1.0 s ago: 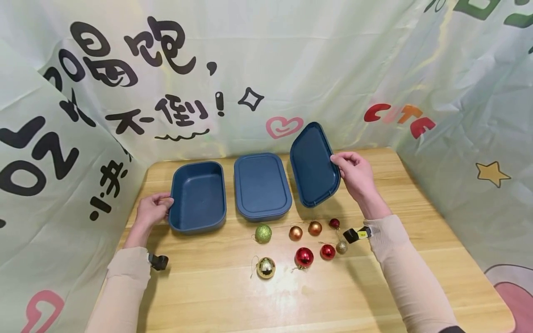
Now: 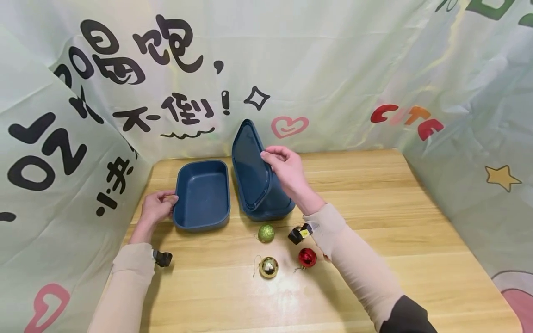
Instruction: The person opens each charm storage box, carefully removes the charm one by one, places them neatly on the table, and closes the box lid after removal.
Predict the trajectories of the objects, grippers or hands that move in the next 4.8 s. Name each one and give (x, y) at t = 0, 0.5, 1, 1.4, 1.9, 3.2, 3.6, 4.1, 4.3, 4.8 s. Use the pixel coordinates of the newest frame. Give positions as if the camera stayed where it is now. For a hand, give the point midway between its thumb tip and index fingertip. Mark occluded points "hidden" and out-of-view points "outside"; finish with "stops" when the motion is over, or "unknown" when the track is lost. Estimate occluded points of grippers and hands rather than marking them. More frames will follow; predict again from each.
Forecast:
dark blue box lid: (252, 165) (238, 171) (234, 173) (235, 173) (228, 174) (203, 188) (202, 192) stops
left hand: (180, 195) (180, 185) (223, 148) (235, 143) (222, 150) (180, 177) (179, 183) stops
right hand: (267, 152) (250, 157) (244, 159) (241, 161) (232, 163) (227, 187) (225, 194) (223, 197) stops

